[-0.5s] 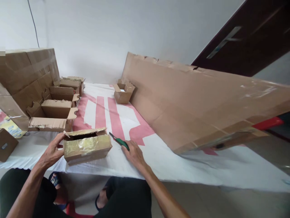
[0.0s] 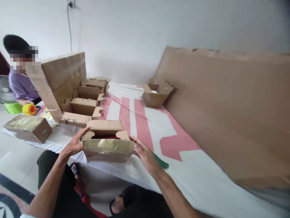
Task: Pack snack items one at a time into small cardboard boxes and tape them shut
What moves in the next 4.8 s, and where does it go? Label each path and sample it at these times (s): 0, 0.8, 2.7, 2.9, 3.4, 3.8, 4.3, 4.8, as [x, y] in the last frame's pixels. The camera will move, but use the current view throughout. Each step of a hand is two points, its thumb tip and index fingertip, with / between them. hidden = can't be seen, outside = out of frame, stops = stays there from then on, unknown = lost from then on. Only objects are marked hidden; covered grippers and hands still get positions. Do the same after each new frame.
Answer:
small taped cardboard box: [107, 144] [105, 145] [114, 156] [114, 154] [114, 155] stops
red snack packet: hidden [105, 144] [105, 144] [111, 148] [111, 148] [120, 138] [116, 120] [116, 125]
left hand: [92, 143]/[92, 127] [90, 152]/[93, 127] [104, 154]/[101, 129] [103, 154]/[101, 129] [103, 153]/[101, 129] [104, 151]/[99, 125] [105, 135]/[104, 120] [111, 110]/[110, 113]
right hand: [133, 141]/[125, 136] [116, 159]/[125, 137] unknown

